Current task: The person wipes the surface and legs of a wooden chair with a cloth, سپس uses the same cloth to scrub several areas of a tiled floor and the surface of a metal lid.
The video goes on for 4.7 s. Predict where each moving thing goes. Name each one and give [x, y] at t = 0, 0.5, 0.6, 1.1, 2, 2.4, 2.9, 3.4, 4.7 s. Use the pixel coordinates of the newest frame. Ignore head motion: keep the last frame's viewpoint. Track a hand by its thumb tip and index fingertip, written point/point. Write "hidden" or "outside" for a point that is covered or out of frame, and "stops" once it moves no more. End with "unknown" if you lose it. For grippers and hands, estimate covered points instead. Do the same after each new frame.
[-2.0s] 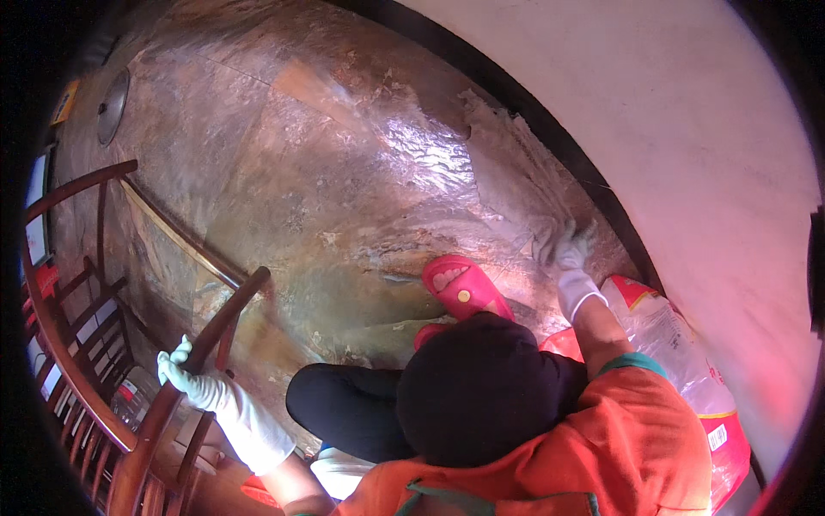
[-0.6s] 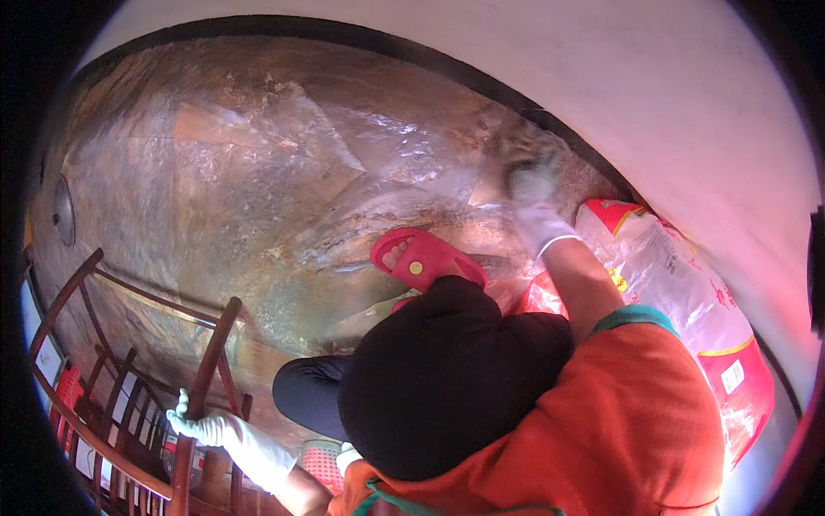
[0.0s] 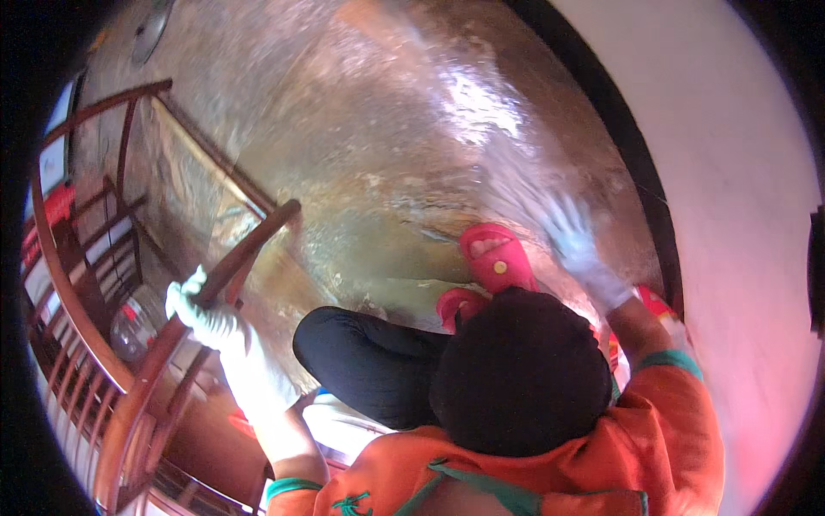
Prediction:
grey cleaning cloth: [522, 187] [434, 101] [409, 96] [432, 144] [495, 250] [340, 116] [420, 246] [354, 112] [359, 125]
left hand: [176, 289]/[183, 285] [180, 281]/[186, 281] [182, 275]/[188, 273] [186, 253]/[187, 248] [176, 277]/[182, 275] [176, 274]/[187, 271] [181, 283]/[191, 280] [182, 280]/[186, 278] [193, 299]/[188, 293]
right hand: [556, 237]/[542, 209] [439, 98]/[416, 87] [417, 88]/[399, 85] [456, 121]/[424, 126] [518, 275]/[488, 277] [355, 154]/[330, 140] [435, 286]/[412, 291] [366, 81]/[349, 76] [373, 155]/[335, 151]

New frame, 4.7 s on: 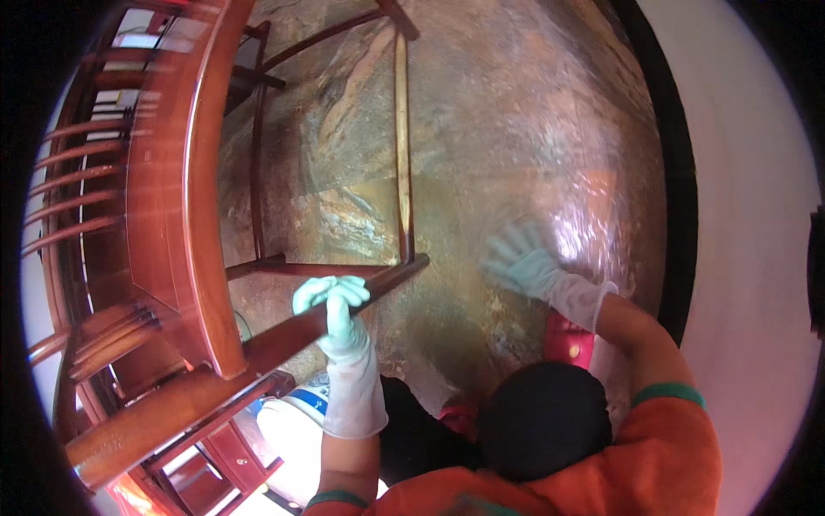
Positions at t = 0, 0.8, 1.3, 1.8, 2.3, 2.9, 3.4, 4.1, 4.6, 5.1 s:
grey cleaning cloth: [518, 252] [549, 199] [376, 141] [505, 69] [440, 134] [605, 43] [633, 190] [614, 135] [435, 220] [587, 99]
left hand: [335, 297]/[327, 281] [319, 317]/[308, 297] [320, 320]/[314, 299] [321, 319]/[311, 301] [318, 312]/[317, 303] [312, 320]/[314, 313] [308, 323]/[307, 305] [307, 320]/[310, 309] [305, 318]/[307, 312] [303, 310]/[316, 318]
right hand: [505, 278]/[488, 252] [550, 219]/[541, 198] [387, 155]/[372, 144] [497, 99]/[495, 73] [457, 137]/[431, 122] [615, 70]/[620, 51] [631, 208]/[638, 186] [590, 146]/[607, 127] [445, 243]/[421, 232] [586, 121]/[592, 105]

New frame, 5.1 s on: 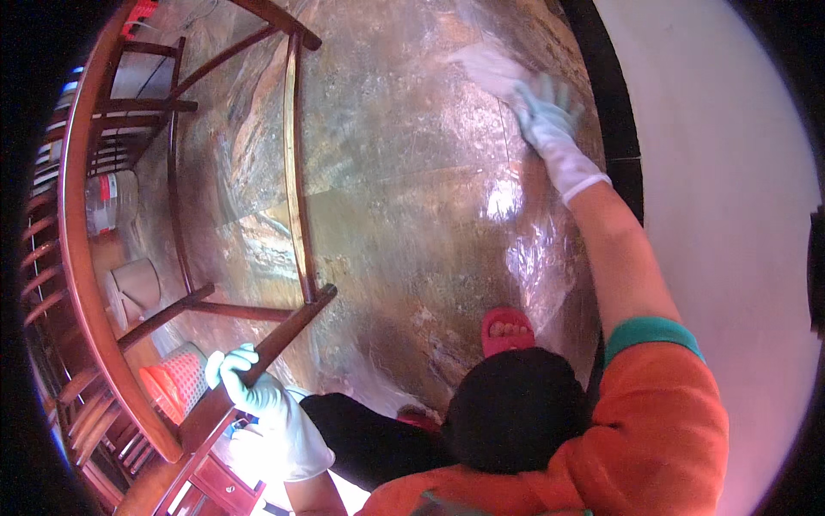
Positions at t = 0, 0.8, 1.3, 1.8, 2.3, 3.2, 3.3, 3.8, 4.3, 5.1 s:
grey cleaning cloth: [513, 80] [403, 167] [350, 56] [297, 224] [373, 290] [317, 191] [318, 233] [405, 342] [414, 112] [403, 289]
left hand: [224, 368]/[238, 371] [238, 372]/[226, 350] [239, 383]/[232, 363] [236, 381]/[241, 366] [238, 371]/[225, 348] [238, 370]/[224, 348] [239, 366]/[225, 345] [251, 355]/[219, 333] [388, 351]/[370, 342] [450, 307]/[408, 280]
right hand: [513, 105]/[520, 86] [414, 166]/[402, 143] [336, 78]/[332, 56] [309, 237]/[290, 227] [399, 274]/[390, 275] [338, 205]/[326, 193] [349, 240]/[332, 234] [440, 345]/[429, 344] [439, 132]/[425, 118] [444, 272]/[436, 258]

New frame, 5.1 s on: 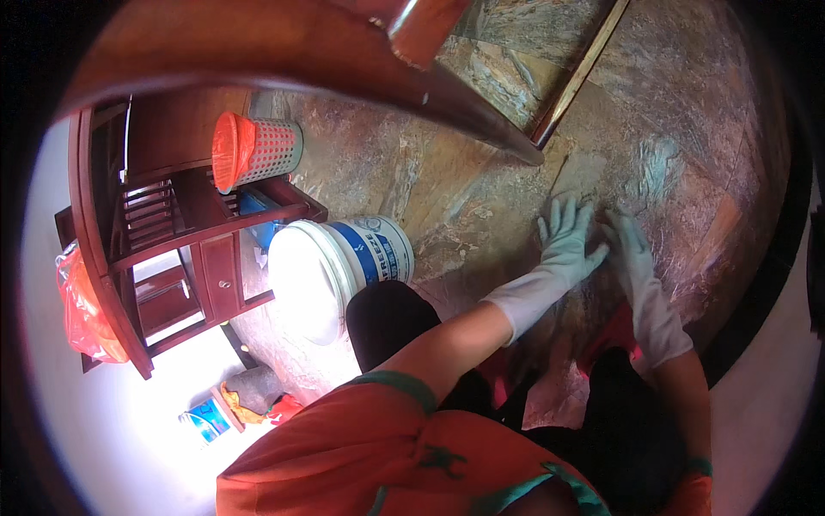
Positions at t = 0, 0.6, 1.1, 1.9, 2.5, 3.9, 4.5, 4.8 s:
grey cleaning cloth: [580, 206] [438, 153] [407, 199] [481, 214] [442, 210] [525, 242] [275, 291] [353, 265]
left hand: [605, 250]/[589, 203] [459, 160]/[450, 137] [413, 180]/[390, 179] [506, 237]/[489, 215] [438, 210]/[442, 198] [501, 225]/[509, 221] [261, 298]/[264, 266] [330, 252]/[330, 236]
right hand: [629, 218]/[620, 205] [679, 282]/[674, 264] [673, 270]/[667, 255] [674, 259]/[647, 247] [646, 247]/[636, 237] [644, 192]/[638, 177] [553, 194]/[551, 170] [523, 211]/[523, 190]

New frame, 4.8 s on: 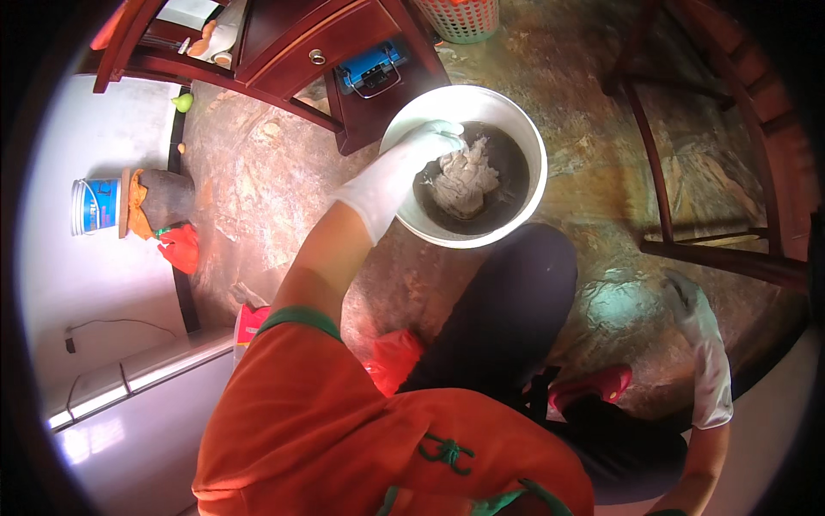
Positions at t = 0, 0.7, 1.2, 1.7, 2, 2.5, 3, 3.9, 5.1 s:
grey cleaning cloth: [464, 178] [478, 165] [464, 150] [457, 151] [451, 149] [460, 154] [474, 143] [438, 149] [762, 323]
left hand: [463, 149]/[461, 134] [475, 174]/[473, 169] [461, 132]/[462, 133] [494, 168]/[501, 148] [486, 155]/[488, 144] [482, 175]/[482, 162] [476, 133]/[469, 139] [423, 123]/[423, 112] [768, 338]/[755, 317]
right hand: [672, 288]/[668, 274] [571, 176]/[565, 156] [491, 124]/[460, 133] [477, 144]/[461, 145] [485, 140]/[467, 140] [483, 148]/[464, 149] [479, 139]/[462, 151] [459, 106]/[449, 123] [742, 343]/[759, 324]

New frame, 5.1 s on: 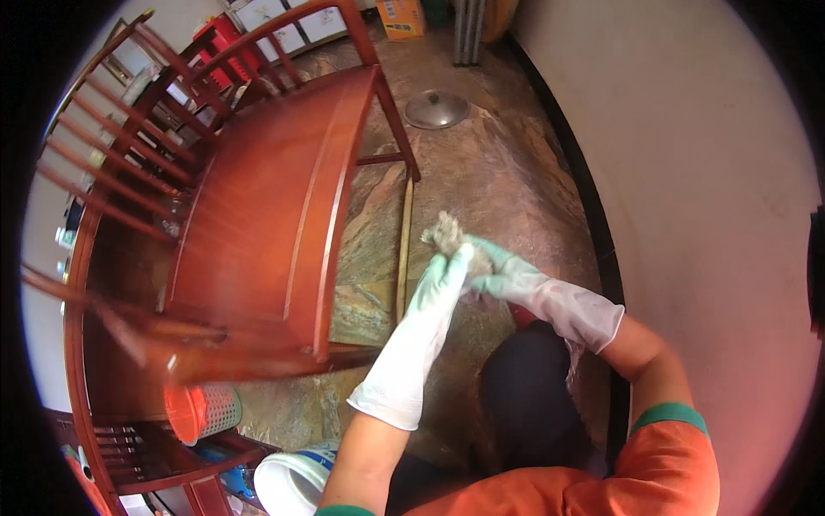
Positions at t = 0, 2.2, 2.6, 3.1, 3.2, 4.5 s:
grey cleaning cloth: [454, 245] [552, 191] [550, 201] [558, 207] [568, 204] [532, 95]
round metal lid: [436, 110] [436, 110] [436, 110] [439, 116] [455, 120] [400, 91]
left hand: [460, 248]/[455, 247] [440, 180]/[431, 185] [435, 118]/[427, 119] [441, 114]/[440, 112] [447, 117]/[446, 115] [391, 85]/[388, 86]
right hand: [473, 283]/[461, 241] [542, 203]/[552, 194] [549, 217]/[555, 204] [566, 217]/[565, 203] [572, 214]/[571, 200] [526, 106]/[529, 94]

